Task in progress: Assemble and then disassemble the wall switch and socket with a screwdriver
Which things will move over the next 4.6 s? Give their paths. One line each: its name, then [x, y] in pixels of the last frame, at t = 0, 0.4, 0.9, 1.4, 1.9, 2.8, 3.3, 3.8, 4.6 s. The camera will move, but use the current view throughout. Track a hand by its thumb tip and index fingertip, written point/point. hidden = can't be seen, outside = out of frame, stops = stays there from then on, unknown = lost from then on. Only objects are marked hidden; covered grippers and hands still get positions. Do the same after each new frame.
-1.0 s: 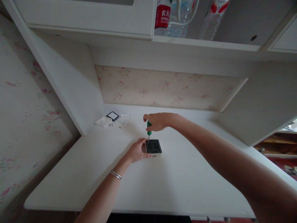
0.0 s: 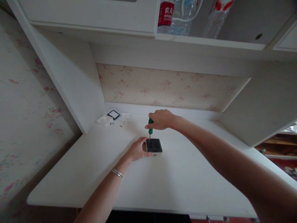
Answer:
green-handled screwdriver: [150, 131] [150, 131] [154, 124] [177, 140] [178, 140] [178, 140] [177, 140] [176, 141] [180, 136]
small metal screw: [121, 126] [121, 126] [121, 126] [121, 126] [122, 126] [159, 142] hidden hidden hidden
left hand: [152, 155]/[150, 140] [152, 155]/[150, 140] [152, 155]/[150, 139] [139, 139]/[139, 137] [120, 127]/[122, 127] [156, 142]/[155, 138] [160, 143]/[162, 142] [161, 144]/[162, 142] [150, 156]/[148, 138]
right hand: [146, 128]/[152, 120] [143, 126]/[153, 121] [155, 118]/[160, 117] [189, 140]/[187, 144] [188, 141]/[187, 144] [188, 140]/[186, 144] [188, 140]/[185, 143] [187, 140]/[185, 143] [191, 132]/[191, 134]

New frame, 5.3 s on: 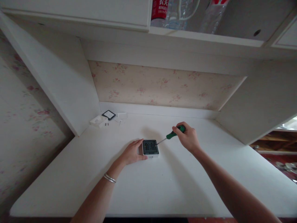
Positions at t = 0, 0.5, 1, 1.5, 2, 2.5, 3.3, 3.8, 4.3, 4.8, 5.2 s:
green-handled screwdriver: [170, 136] [169, 135] [168, 136] [168, 136] [161, 134] [157, 132] stops
right hand: [174, 127]/[176, 129] [173, 126]/[175, 128] [172, 127]/[174, 129] [171, 127]/[173, 129] [159, 126]/[164, 125] [156, 125]/[158, 122] [157, 131]/[154, 123] [153, 128]/[155, 125] stops

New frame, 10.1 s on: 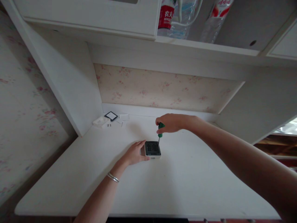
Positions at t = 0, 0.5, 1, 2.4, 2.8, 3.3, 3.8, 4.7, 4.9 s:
right hand: [160, 132]/[159, 127] [162, 132]/[160, 127] [160, 132]/[164, 127] [163, 133]/[160, 126] [163, 134]/[161, 126] [162, 133]/[161, 125] [160, 132]/[166, 126] [160, 132]/[162, 124] [161, 133]/[161, 126]

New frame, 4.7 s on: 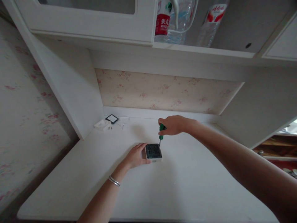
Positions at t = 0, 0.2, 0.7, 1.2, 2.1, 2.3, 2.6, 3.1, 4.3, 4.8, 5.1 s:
green-handled screwdriver: [161, 136] [160, 135] [160, 136] [160, 127] [172, 150] stops
white switch rocker cover: [121, 125] [121, 125] [121, 125] [121, 125] [121, 125] [121, 125] [121, 125] [122, 125] [138, 142] [150, 146] [151, 146]
left hand: [150, 163]/[148, 143] [151, 163]/[148, 143] [151, 163]/[148, 144] [151, 162]/[147, 143] [150, 159]/[147, 142] [148, 158]/[147, 141] [132, 134]/[132, 133] [124, 128]/[125, 125] [142, 143]/[137, 135] [150, 151]/[146, 138] [151, 152]/[147, 139]
right hand: [160, 134]/[162, 127] [161, 135]/[161, 128] [157, 133]/[162, 127] [163, 124]/[164, 120] [173, 156]/[174, 151] [172, 156]/[172, 153] [174, 152]/[174, 153] [177, 150]/[175, 153] [180, 150]/[178, 152] [169, 141]/[166, 143] [161, 148]/[159, 145]

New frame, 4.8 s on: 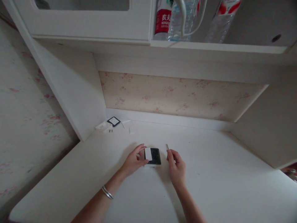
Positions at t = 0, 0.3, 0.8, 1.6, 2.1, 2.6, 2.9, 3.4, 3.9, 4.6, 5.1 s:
left hand: [147, 161]/[145, 145] [148, 161]/[146, 146] [147, 160]/[145, 147] [148, 161]/[148, 149] [149, 163]/[148, 150] [148, 162]/[148, 151] [148, 161]/[148, 151] [148, 160]/[148, 151] [148, 161]/[148, 151] [136, 144]/[135, 140] [134, 133]/[130, 131]
right hand: [169, 152]/[166, 153] [160, 158]/[159, 154] [154, 161]/[153, 153] [150, 160]/[147, 155] [154, 157]/[155, 150] [154, 158]/[156, 150] [153, 158]/[153, 150] [153, 158]/[151, 152] [153, 159]/[151, 152] [158, 156]/[158, 150] [158, 156]/[157, 152]

